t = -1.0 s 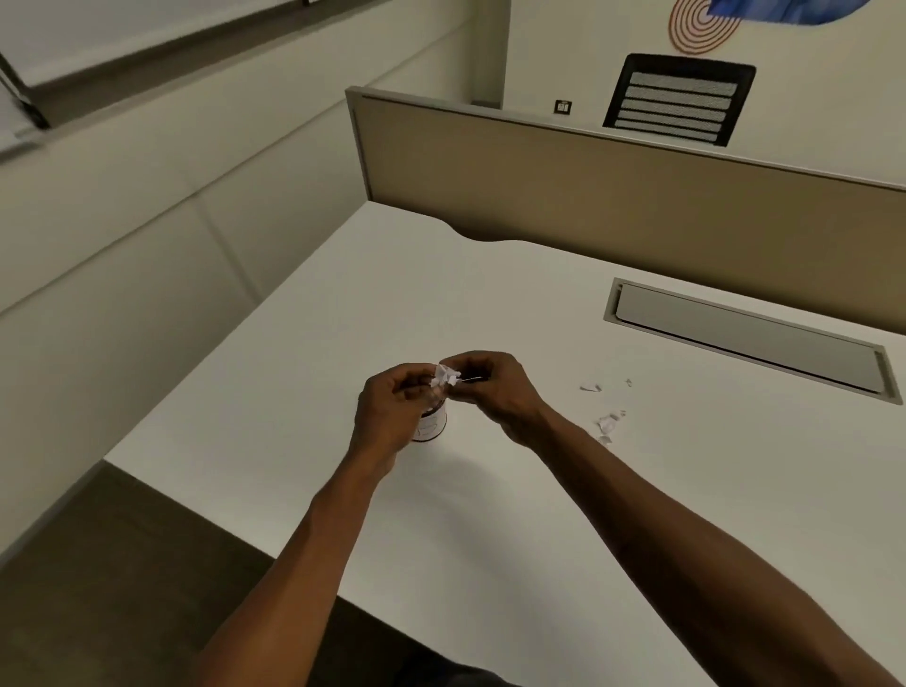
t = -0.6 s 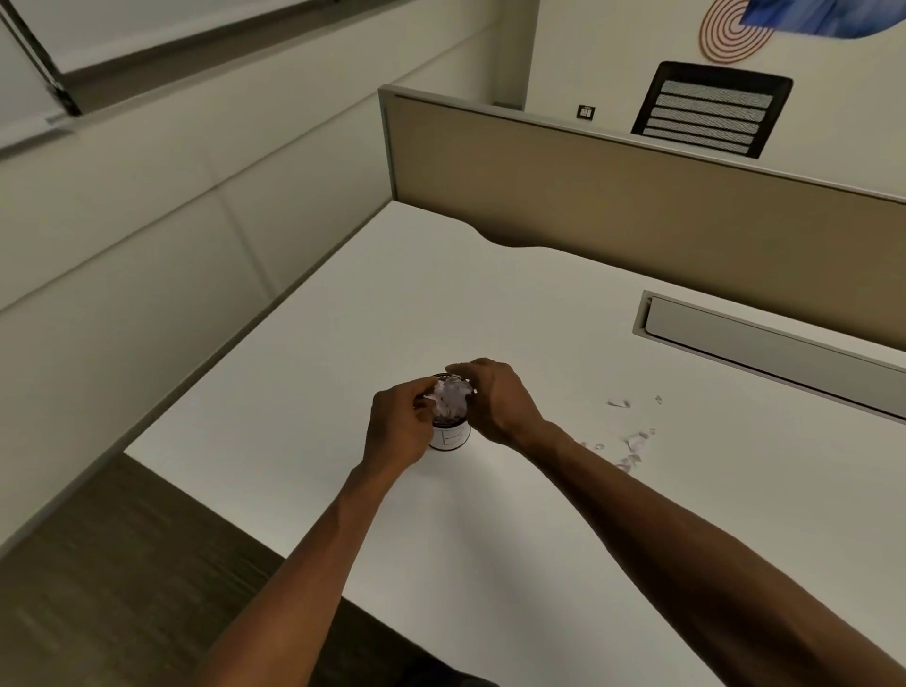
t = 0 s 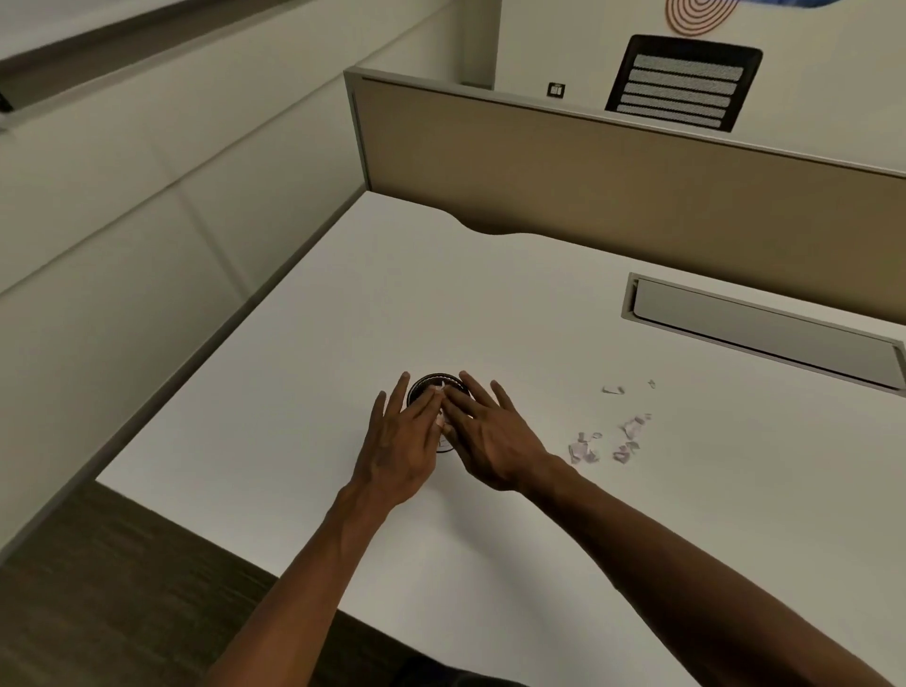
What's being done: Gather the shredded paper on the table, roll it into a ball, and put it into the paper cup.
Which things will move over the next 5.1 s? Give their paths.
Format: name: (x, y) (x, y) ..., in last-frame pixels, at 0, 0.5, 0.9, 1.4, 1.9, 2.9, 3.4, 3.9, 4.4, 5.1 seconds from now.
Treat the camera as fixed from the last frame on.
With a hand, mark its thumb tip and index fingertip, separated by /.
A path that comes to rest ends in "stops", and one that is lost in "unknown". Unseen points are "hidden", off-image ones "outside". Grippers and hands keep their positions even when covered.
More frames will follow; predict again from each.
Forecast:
bunch of shredded white paper scraps: (609, 442) (609, 442) (609, 442) (630, 450) (636, 482) (610, 478) (610, 477) (602, 478) (609, 491) (594, 487)
left hand: (433, 418)/(438, 387) (487, 446)/(488, 413) (563, 483)/(562, 450) (597, 459)/(593, 418) (625, 505)/(618, 456) (566, 455)/(564, 418) (566, 453)/(564, 417) (568, 452)/(566, 419) (591, 486)/(582, 450) (584, 490)/(591, 486)
right hand: (448, 422)/(442, 390) (524, 449)/(525, 428) (655, 493)/(653, 459) (645, 505)/(619, 466) (653, 445)/(636, 404) (619, 407)/(616, 381) (651, 408)/(651, 389) (630, 463)/(621, 434) (620, 531)/(640, 451) (600, 498)/(596, 488)

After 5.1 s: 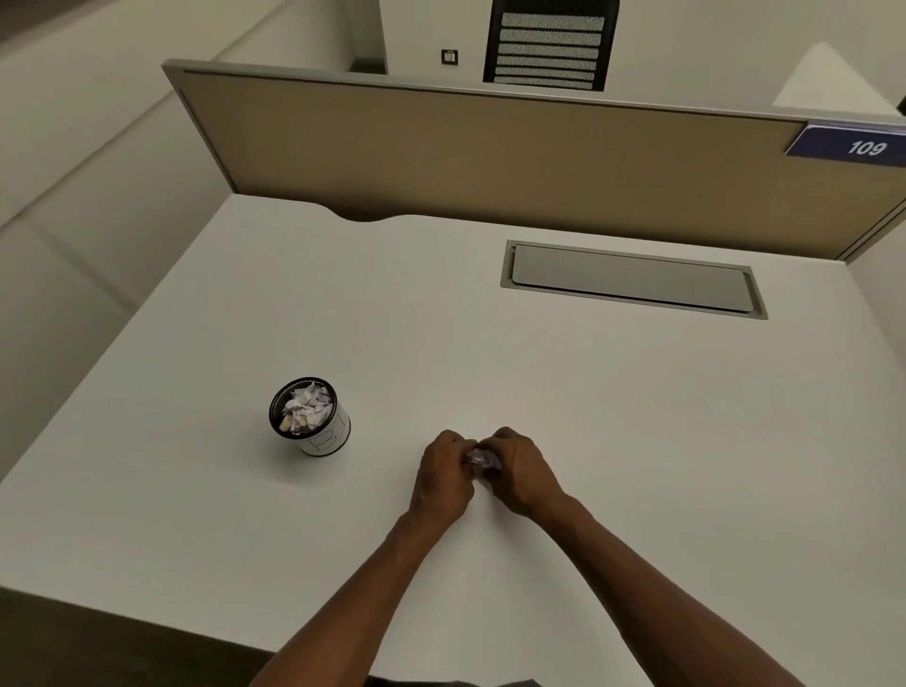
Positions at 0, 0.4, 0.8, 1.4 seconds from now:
bunch of shredded white paper scraps: (481, 459) (473, 447) (401, 393) (304, 399)
left hand: (468, 465)/(475, 459) (462, 451)/(465, 439) (384, 401)/(384, 387) (284, 405)/(284, 381)
right hand: (481, 470)/(478, 460) (464, 450)/(466, 447) (387, 402)/(389, 398) (301, 408)/(292, 389)

